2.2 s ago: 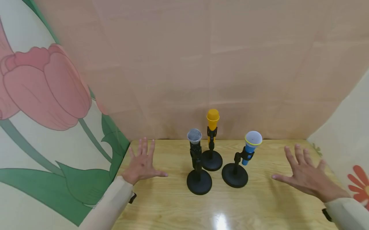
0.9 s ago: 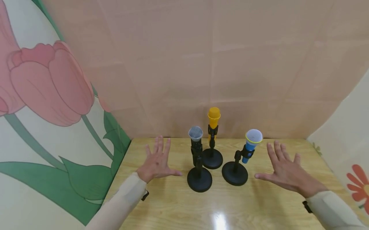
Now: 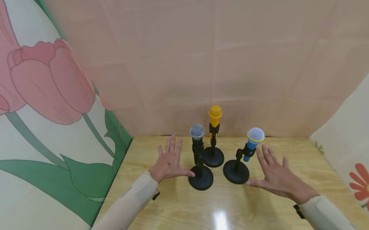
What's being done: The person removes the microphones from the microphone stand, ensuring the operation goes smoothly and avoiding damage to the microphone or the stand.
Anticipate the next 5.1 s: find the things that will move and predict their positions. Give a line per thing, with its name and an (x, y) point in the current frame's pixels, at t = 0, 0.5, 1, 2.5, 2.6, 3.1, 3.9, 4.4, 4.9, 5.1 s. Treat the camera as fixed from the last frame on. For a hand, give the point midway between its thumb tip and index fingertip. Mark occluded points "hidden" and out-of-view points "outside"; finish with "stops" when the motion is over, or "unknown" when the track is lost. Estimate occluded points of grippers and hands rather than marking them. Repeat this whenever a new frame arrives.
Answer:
black microphone with silver head: (198, 142) (198, 142) (198, 142) (198, 142) (198, 142) (198, 142) (198, 144) (199, 147) stops
left hand: (195, 156) (198, 157) (201, 156) (206, 150) (206, 149) (207, 151) (206, 152) (204, 155) stops
right hand: (260, 164) (249, 167) (239, 166) (220, 149) (219, 147) (218, 143) (218, 142) (215, 142) (210, 143) (209, 142)

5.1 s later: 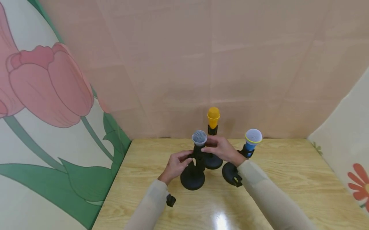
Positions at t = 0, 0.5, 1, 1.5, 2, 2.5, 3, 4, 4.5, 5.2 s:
black microphone with silver head: (199, 150) (200, 149) (199, 149) (199, 149) (199, 148) (199, 147) (199, 146) (199, 142) (199, 140) (198, 138)
right hand: (207, 144) (206, 144) (204, 144) (205, 143) (204, 142) (205, 140) (204, 139) (204, 135) (204, 132) (204, 130)

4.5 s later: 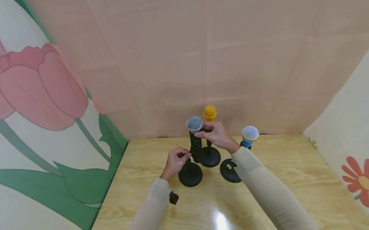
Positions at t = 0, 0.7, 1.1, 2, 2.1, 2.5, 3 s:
black microphone with silver head: (196, 139) (196, 137) (196, 136) (195, 133) (196, 133) (196, 130) (196, 128)
right hand: (201, 131) (201, 128) (202, 126) (201, 123) (202, 123) (202, 119) (203, 116)

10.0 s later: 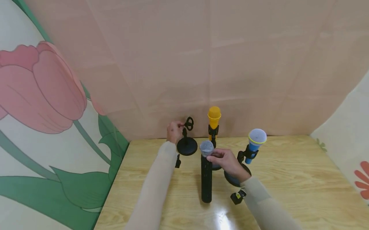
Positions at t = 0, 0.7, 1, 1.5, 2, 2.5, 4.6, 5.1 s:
black microphone with silver head: (206, 172) (201, 179) (201, 180) (200, 182) (196, 183) (194, 183) (189, 177) (190, 180)
right hand: (213, 156) (208, 160) (208, 161) (207, 164) (205, 167) (201, 168) (198, 165) (204, 157)

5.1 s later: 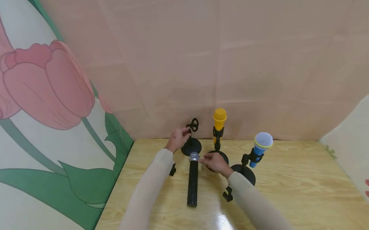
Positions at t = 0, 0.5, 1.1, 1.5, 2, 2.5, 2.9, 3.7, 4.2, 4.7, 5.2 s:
yellow toy microphone: (219, 125) (219, 125) (219, 125) (219, 125) (219, 125) (219, 125) (219, 125) (222, 131) (223, 133) stops
left hand: (198, 131) (202, 135) (213, 136) (221, 137) (226, 138) (227, 139) (227, 139) (223, 140) stops
right hand: (208, 159) (216, 155) (225, 149) (227, 149) (228, 148) (230, 146) (230, 144) (233, 140) (235, 134) (231, 132) (230, 132)

